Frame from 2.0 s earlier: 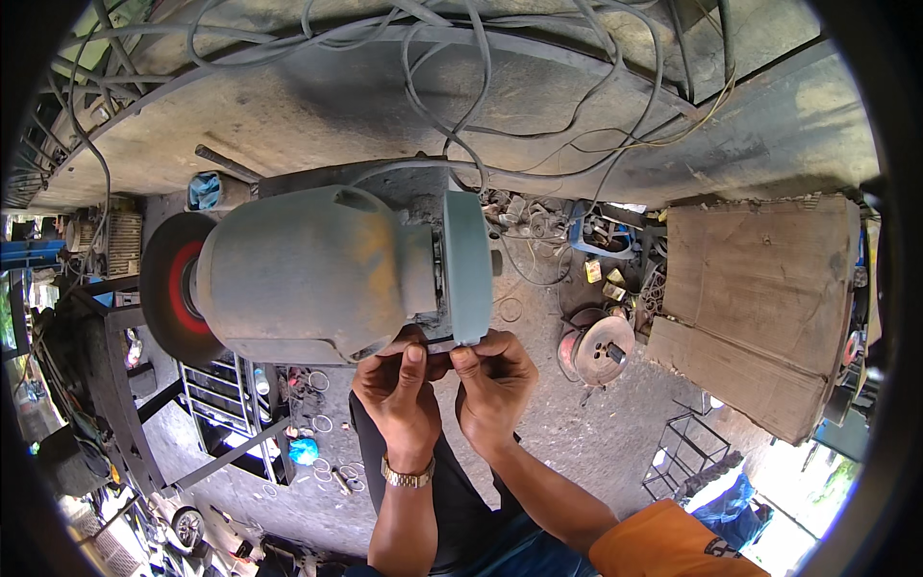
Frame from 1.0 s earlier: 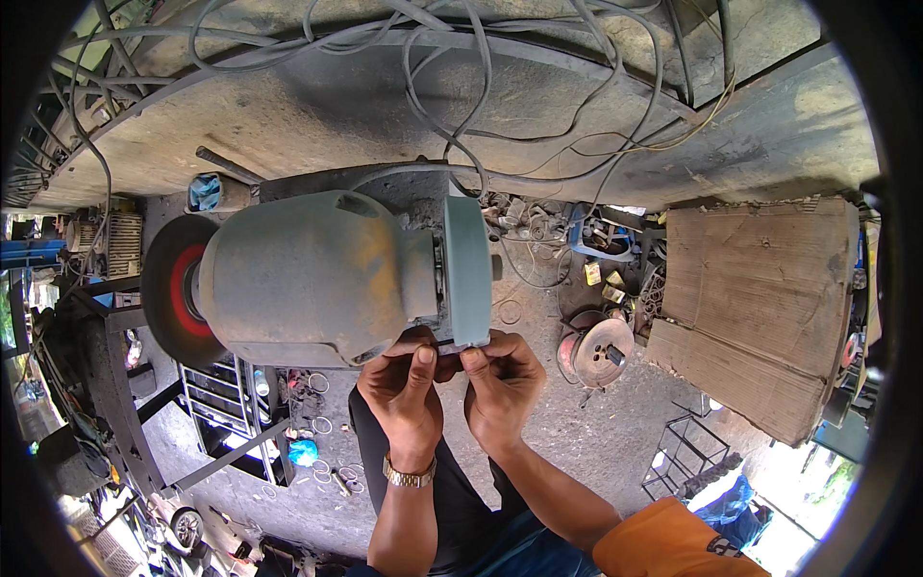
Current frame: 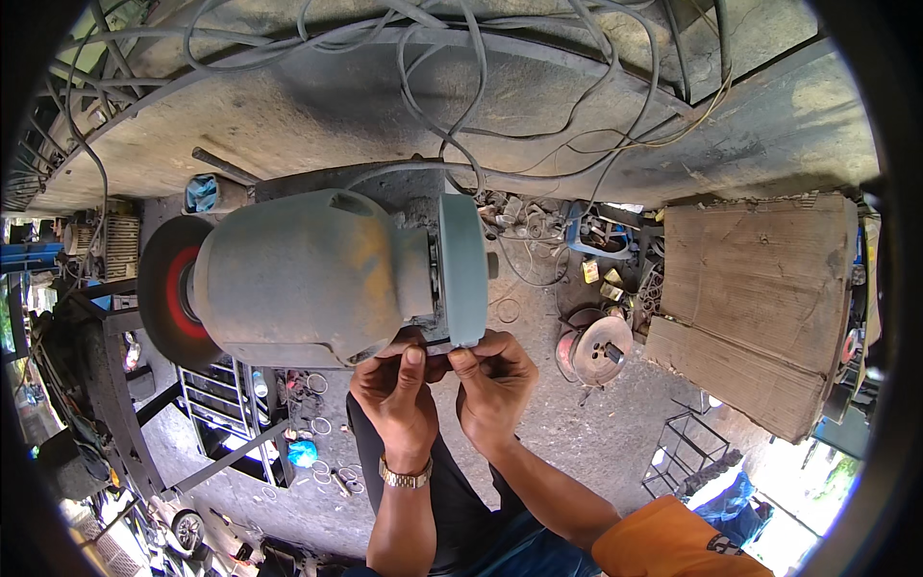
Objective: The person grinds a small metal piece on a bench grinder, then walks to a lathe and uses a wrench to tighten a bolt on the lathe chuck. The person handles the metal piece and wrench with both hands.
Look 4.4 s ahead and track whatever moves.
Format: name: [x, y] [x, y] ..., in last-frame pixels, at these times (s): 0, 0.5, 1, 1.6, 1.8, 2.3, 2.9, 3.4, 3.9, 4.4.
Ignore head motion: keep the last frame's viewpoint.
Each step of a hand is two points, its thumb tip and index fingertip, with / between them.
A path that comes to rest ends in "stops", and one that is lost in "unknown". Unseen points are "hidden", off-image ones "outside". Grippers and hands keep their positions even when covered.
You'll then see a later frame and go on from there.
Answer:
small metal bar (lathe tool bit): [443, 348] [453, 351] [450, 349] [442, 349] [436, 351] [449, 349] [447, 348] [441, 349] [456, 372] [472, 378]
left hand: [412, 353]/[408, 346] [422, 355]/[422, 352] [416, 351]/[419, 350] [410, 353]/[410, 348] [405, 354]/[405, 350] [423, 352]/[424, 349] [421, 350]/[421, 345] [408, 350]/[409, 344] [427, 370]/[421, 362] [452, 387]/[431, 376]

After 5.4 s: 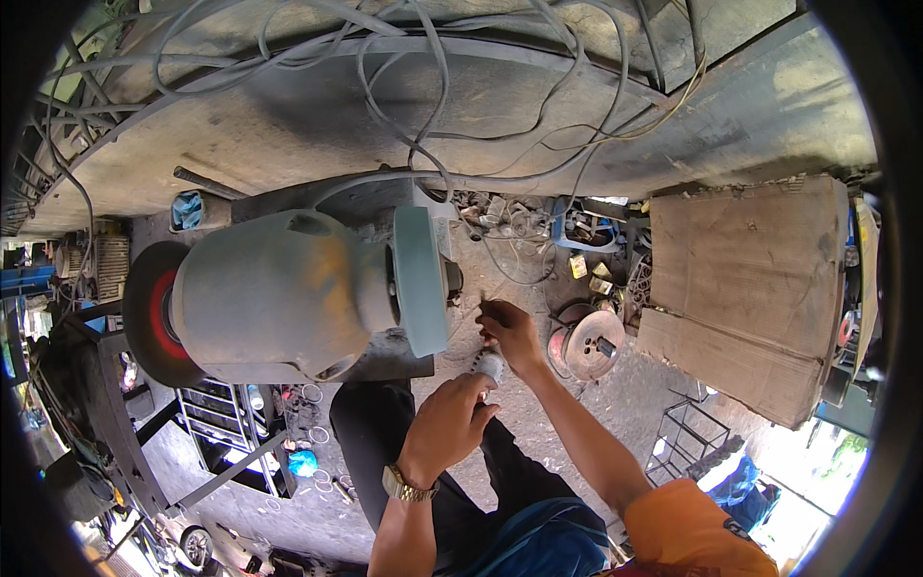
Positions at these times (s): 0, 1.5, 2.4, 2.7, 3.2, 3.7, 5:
small metal bar (lathe tool bit): [482, 300] [515, 374] [516, 396] [515, 401] [493, 378] [443, 369] [431, 362]
left hand: [496, 406]/[491, 385] [507, 371]/[503, 356] [505, 399]/[503, 382] [510, 403]/[503, 380] [482, 393]/[472, 380] [426, 385]/[411, 370] [409, 374]/[389, 368]
right hand: [485, 316]/[482, 312] [529, 378]/[508, 365] [534, 407]/[522, 388] [517, 413]/[512, 389] [492, 386]/[493, 368] [451, 380]/[452, 369] [457, 362]/[446, 365]

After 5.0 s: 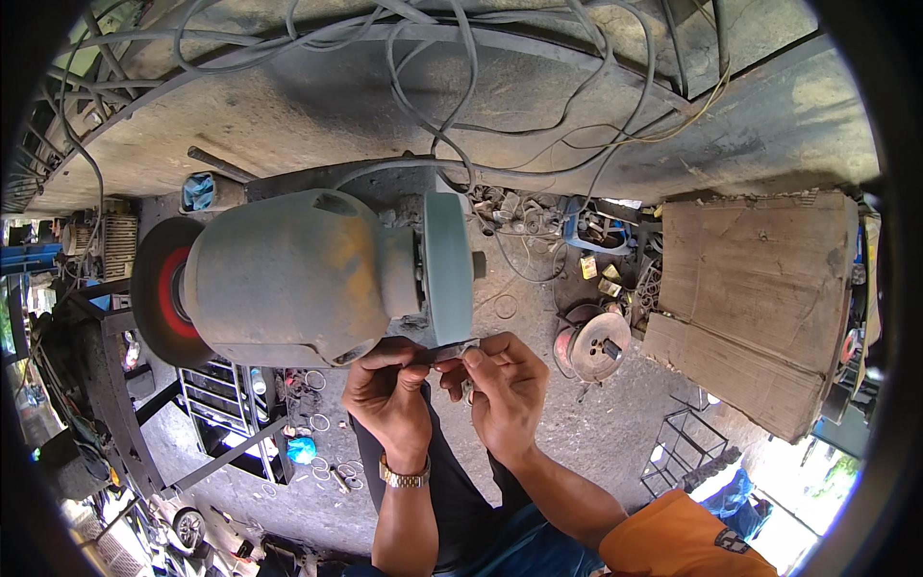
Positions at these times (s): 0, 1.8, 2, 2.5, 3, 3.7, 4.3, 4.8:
right hand: [474, 353]/[463, 355] [460, 354]/[458, 352] [466, 353]/[465, 351] [464, 352]/[465, 349] [453, 355]/[454, 349] [467, 353]/[467, 350] [462, 348]/[462, 352] [460, 350]/[461, 356]

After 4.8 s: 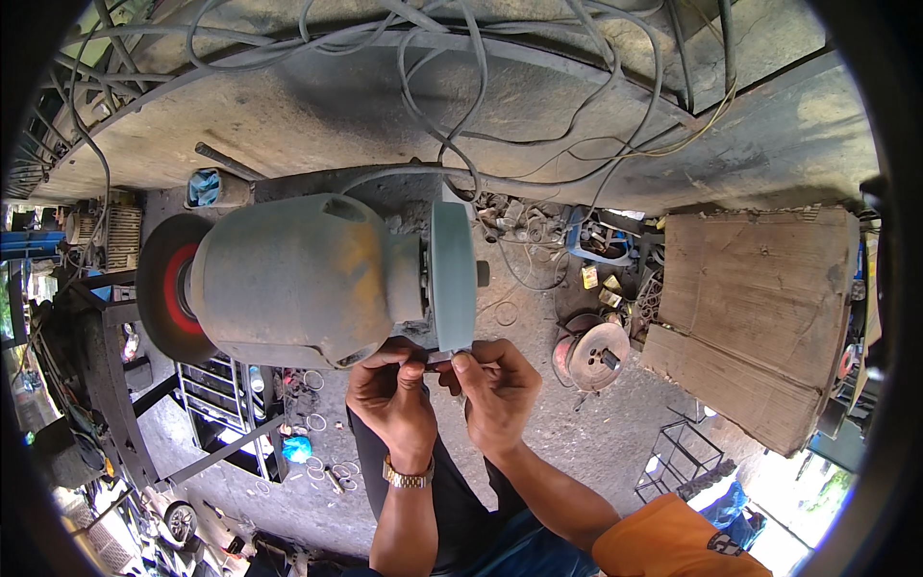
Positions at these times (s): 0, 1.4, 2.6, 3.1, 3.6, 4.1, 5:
small metal bar (lathe tool bit): [441, 356] [436, 356] [445, 354] [435, 355] [450, 376] [467, 383] [500, 387]
left hand: [420, 358]/[403, 355] [416, 357]/[400, 356] [426, 355]/[408, 353] [414, 363]/[401, 356] [432, 382]/[409, 372] [454, 393]/[425, 384] [503, 402]/[488, 375]
right hand: [460, 356]/[461, 362] [453, 362]/[456, 359] [462, 360]/[463, 355] [451, 361]/[453, 358] [462, 384]/[468, 368] [473, 394]/[477, 370] [501, 404]/[512, 382]

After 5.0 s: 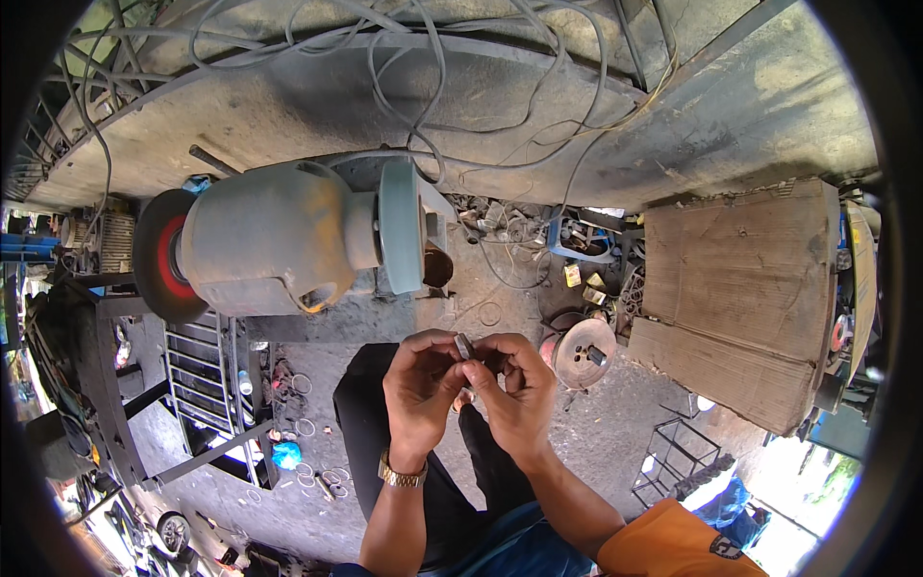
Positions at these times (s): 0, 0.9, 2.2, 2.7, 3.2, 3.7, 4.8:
small metal bar (lathe tool bit): [464, 349] [470, 355] hidden [456, 271] hidden hidden outside
left hand: [468, 365]/[451, 336] [464, 358]/[452, 342] [437, 372]/[430, 361] [379, 356]/[330, 318] [356, 308]/[309, 273] [390, 389]/[393, 381] [540, 523]/[548, 512]
right hand: [466, 366]/[477, 345] [480, 374]/[485, 348] [437, 276]/[438, 272] [462, 271]/[467, 269] [603, 453]/[611, 454] [532, 512]/[531, 518] outside

